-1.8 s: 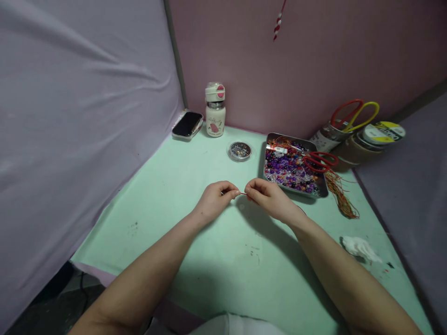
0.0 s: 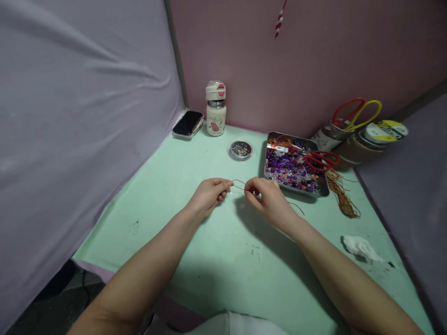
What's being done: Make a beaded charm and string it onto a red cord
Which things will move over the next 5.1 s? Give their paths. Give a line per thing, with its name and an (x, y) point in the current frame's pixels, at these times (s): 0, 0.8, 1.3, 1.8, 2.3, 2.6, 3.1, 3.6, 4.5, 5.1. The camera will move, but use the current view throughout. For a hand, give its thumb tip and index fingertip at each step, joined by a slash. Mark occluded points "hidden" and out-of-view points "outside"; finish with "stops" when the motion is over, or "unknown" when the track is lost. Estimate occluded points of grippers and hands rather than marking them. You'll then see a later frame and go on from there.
red cord with beaded charm: (237, 185) (245, 191) (248, 196) (245, 193) (245, 189) (248, 194) (244, 191) (240, 190) (234, 190) (230, 188)
left hand: (236, 182)/(233, 187) (243, 189)/(245, 193) (247, 194)/(251, 195) (244, 191)/(247, 194) (243, 188)/(243, 191) (247, 195)/(249, 197) (241, 183)/(241, 186) (244, 188)/(242, 194) (236, 179)/(235, 184) (232, 177)/(232, 180)
right hand: (248, 192)/(247, 194) (244, 189)/(248, 195) (246, 196)/(248, 203) (244, 193)/(246, 192) (249, 186)/(250, 190) (246, 187)/(248, 193) (266, 190)/(270, 189) (235, 198)/(236, 196) (228, 236)/(225, 239) (227, 288)/(233, 300)

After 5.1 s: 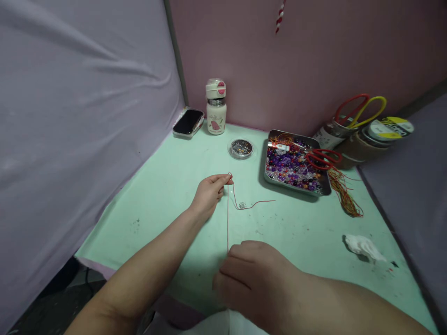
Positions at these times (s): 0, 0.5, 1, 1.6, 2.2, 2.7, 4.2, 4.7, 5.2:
red cord with beaded charm: (230, 186) (235, 189) (238, 190) (243, 187) (247, 191) (253, 203) (244, 183) (239, 181) (239, 183)
left hand: (232, 175)/(232, 178) (236, 178)/(236, 182) (239, 182)/(241, 185) (241, 187)/(243, 187) (247, 190)/(248, 192) (253, 205)/(254, 207) (242, 185)/(245, 183) (237, 180)/(238, 177) (235, 177)/(236, 177)
right hand: (226, 286)/(232, 298) (246, 201)/(245, 207) (246, 194)/(244, 199) (243, 187)/(242, 183) (276, 167)/(275, 168) (325, 142)/(326, 143) (245, 185)/(247, 183) (245, 188)/(246, 184) (248, 187)/(247, 191)

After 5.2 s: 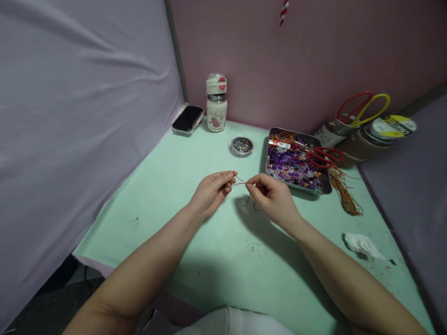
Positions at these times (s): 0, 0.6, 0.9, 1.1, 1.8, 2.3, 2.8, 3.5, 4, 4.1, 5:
red cord with beaded charm: (240, 181) (241, 185) (242, 185) (242, 185) (243, 186) (246, 186) (238, 185) (245, 187) (245, 186) (244, 186) (248, 192)
left hand: (235, 174)/(236, 175) (245, 185)/(243, 186) (240, 184)/(241, 185) (240, 183)/(240, 185) (237, 182)/(238, 184) (238, 176)/(243, 183) (235, 178)/(233, 181) (241, 188)/(245, 190) (242, 185)/(246, 186) (242, 185)/(247, 185) (247, 193)/(249, 194)
right hand: (248, 185)/(247, 189) (245, 185)/(245, 186) (245, 186)/(246, 189) (247, 185)/(249, 189) (258, 176)/(260, 181) (257, 176)/(260, 180) (248, 184)/(254, 180) (250, 183)/(247, 186) (246, 183)/(249, 191) (245, 184)/(248, 192) (244, 192)/(245, 192)

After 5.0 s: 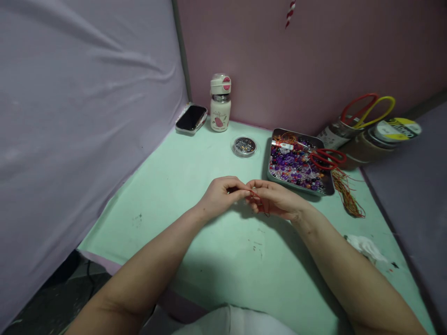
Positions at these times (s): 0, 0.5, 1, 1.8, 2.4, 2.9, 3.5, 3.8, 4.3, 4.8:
red cord with beaded charm: (251, 192) (248, 187) (253, 194) (240, 184) (243, 183) (246, 187) (252, 172) (248, 173) (249, 177) (252, 179)
left hand: (251, 192)/(253, 193) (248, 186)/(247, 187) (254, 195)/(254, 197) (243, 178)/(242, 182) (244, 186)/(243, 188) (253, 180)/(247, 187) (253, 166)/(252, 170) (249, 166)/(249, 168) (251, 169)/(251, 169) (254, 174)/(255, 174)
right hand: (248, 192)/(248, 192) (252, 184)/(251, 188) (250, 180)/(251, 185) (253, 184)/(247, 179) (238, 199)/(230, 198) (236, 227)/(232, 232) (255, 210)/(248, 215) (276, 205)/(267, 206) (256, 184)/(267, 196) (252, 179)/(262, 193)

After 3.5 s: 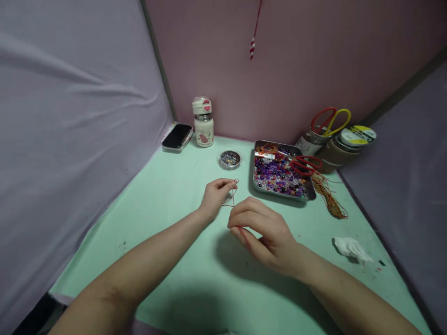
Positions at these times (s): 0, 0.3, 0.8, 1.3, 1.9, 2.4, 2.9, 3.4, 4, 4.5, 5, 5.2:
red cord with beaded charm: (234, 188) (231, 189) (234, 192) (238, 193) (241, 191) (241, 194) (246, 198) (248, 201) (237, 190) (241, 187) stops
left hand: (237, 181)/(237, 184) (234, 181)/(235, 182) (235, 183)/(236, 184) (239, 188)/(240, 188) (240, 189)/(242, 189) (242, 190)/(242, 190) (246, 198)/(247, 199) (248, 204)/(248, 206) (238, 189)/(238, 190) (240, 188)/(242, 188) (240, 187)/(243, 186) (239, 187)/(242, 185)
right hand: (236, 228)/(229, 235) (254, 221)/(244, 223) (241, 198)/(252, 209) (237, 193)/(248, 207) (237, 189)/(243, 194) (252, 176)/(249, 180) (305, 151)/(297, 156) (276, 163)/(272, 165) (259, 176)/(257, 168) (245, 185)/(243, 181) (244, 186)/(244, 186) (243, 188)/(244, 191)

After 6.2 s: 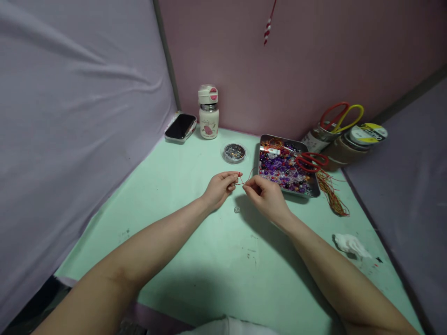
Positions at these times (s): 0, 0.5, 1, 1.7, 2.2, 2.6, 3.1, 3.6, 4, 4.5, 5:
red cord with beaded charm: (241, 179) (244, 181) (246, 182) (247, 180) (248, 180) (245, 182) (247, 182) (249, 186) stops
left hand: (240, 176)/(241, 175) (245, 180)/(244, 181) (245, 180)/(243, 181) (244, 178)/(245, 178) (245, 178)/(247, 182) (242, 177)/(242, 180) (246, 183)/(245, 186) (248, 187)/(250, 188) (247, 185)/(250, 184) (250, 188)/(253, 187) (248, 185)/(248, 186)
right hand: (246, 186)/(246, 191) (248, 183)/(247, 176) (248, 181)/(250, 185) (261, 174)/(263, 177) (259, 174)/(262, 178) (251, 181)/(259, 178) (252, 183)/(248, 187) (251, 182)/(253, 184) (247, 184)/(252, 188) stops

